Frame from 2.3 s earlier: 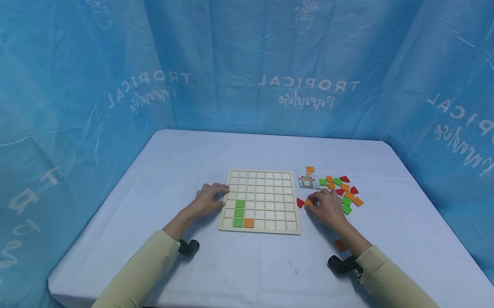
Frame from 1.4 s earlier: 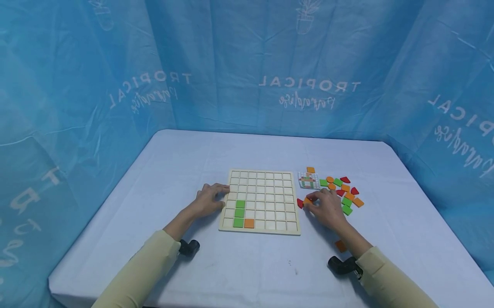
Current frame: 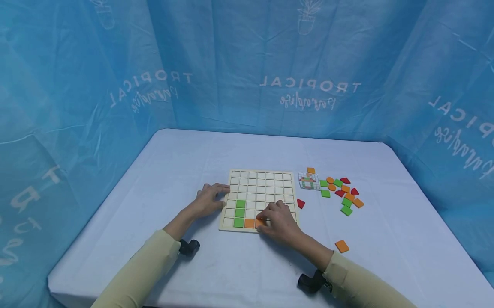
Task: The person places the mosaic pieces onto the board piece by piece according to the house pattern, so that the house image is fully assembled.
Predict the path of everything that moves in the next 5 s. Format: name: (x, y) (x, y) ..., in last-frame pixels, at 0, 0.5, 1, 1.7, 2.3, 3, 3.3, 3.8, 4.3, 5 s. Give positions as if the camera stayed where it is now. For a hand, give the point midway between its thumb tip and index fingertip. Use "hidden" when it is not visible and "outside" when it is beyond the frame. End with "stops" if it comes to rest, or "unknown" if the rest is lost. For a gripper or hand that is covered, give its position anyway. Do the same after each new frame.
green square tile: (326, 193) (326, 193) (326, 193) (326, 193) (326, 193) (326, 195) (321, 195) (293, 205) (272, 220) (269, 224)
right hand: (252, 223) (251, 223) (260, 216) (311, 195) (317, 193) (319, 194) (315, 193) (286, 204) (265, 220) (261, 223)

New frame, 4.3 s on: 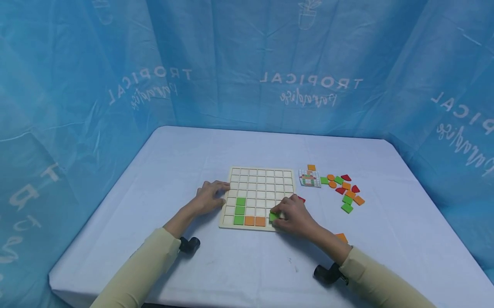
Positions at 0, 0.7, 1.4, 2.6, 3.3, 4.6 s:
green square tile: (347, 208) (347, 208) (347, 208) (346, 207) (345, 206) (275, 208)
right hand: (266, 217) (262, 221) (269, 215) (343, 207) (339, 208) (270, 209)

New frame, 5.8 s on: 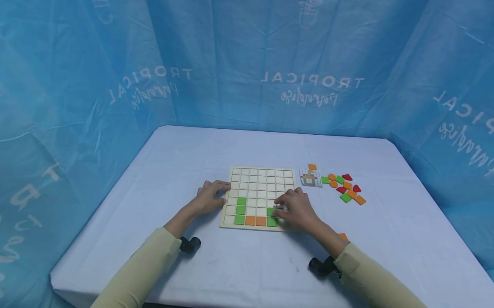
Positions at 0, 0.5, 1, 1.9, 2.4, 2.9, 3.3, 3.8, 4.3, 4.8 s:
green square tile: (346, 198) (346, 198) (346, 198) (345, 196) (342, 197) (310, 197) (280, 201) (271, 202) stops
right hand: (269, 208) (311, 200) (342, 204) (339, 197) (337, 197) (304, 197) (274, 201) (266, 201) (266, 202) (285, 196)

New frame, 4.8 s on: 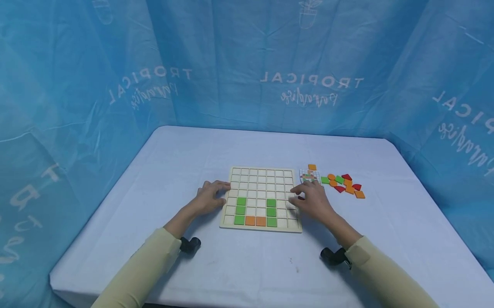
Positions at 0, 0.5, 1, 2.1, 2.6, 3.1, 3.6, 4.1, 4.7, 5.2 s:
orange square tile: (342, 238) (342, 238) (341, 238) (340, 234) (317, 217) (287, 200) (262, 191) (246, 191) stops
right hand: (285, 196) (329, 201) (332, 232) (330, 234) (309, 217) (280, 200) (256, 191) (240, 191) stops

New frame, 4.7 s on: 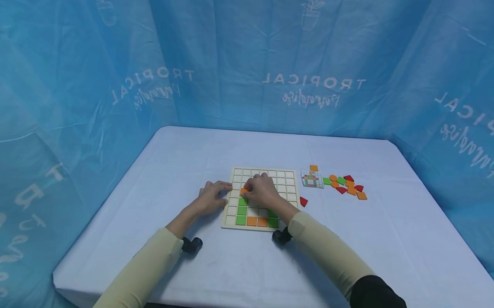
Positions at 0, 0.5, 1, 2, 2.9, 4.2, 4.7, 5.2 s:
orange square tile: (362, 196) (362, 196) (362, 196) hidden (362, 195) (339, 193) (288, 191) (257, 191)
right hand: (238, 191) (238, 192) (241, 190) (339, 189) (357, 196) (335, 193) (283, 192) (253, 192)

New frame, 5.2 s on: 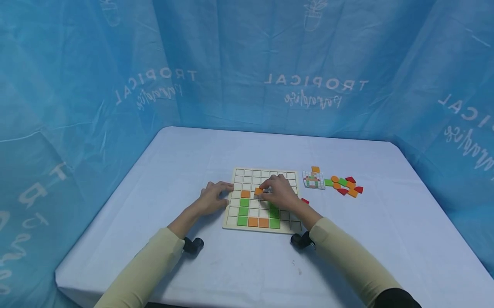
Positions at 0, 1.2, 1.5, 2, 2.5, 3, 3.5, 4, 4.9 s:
orange square tile: (316, 169) (316, 169) (316, 169) (315, 169) (315, 169) (315, 169) (316, 169) (316, 166) (277, 191)
right hand: (254, 192) (251, 193) (260, 182) (300, 165) (309, 166) (309, 169) (309, 169) (309, 167) (269, 192)

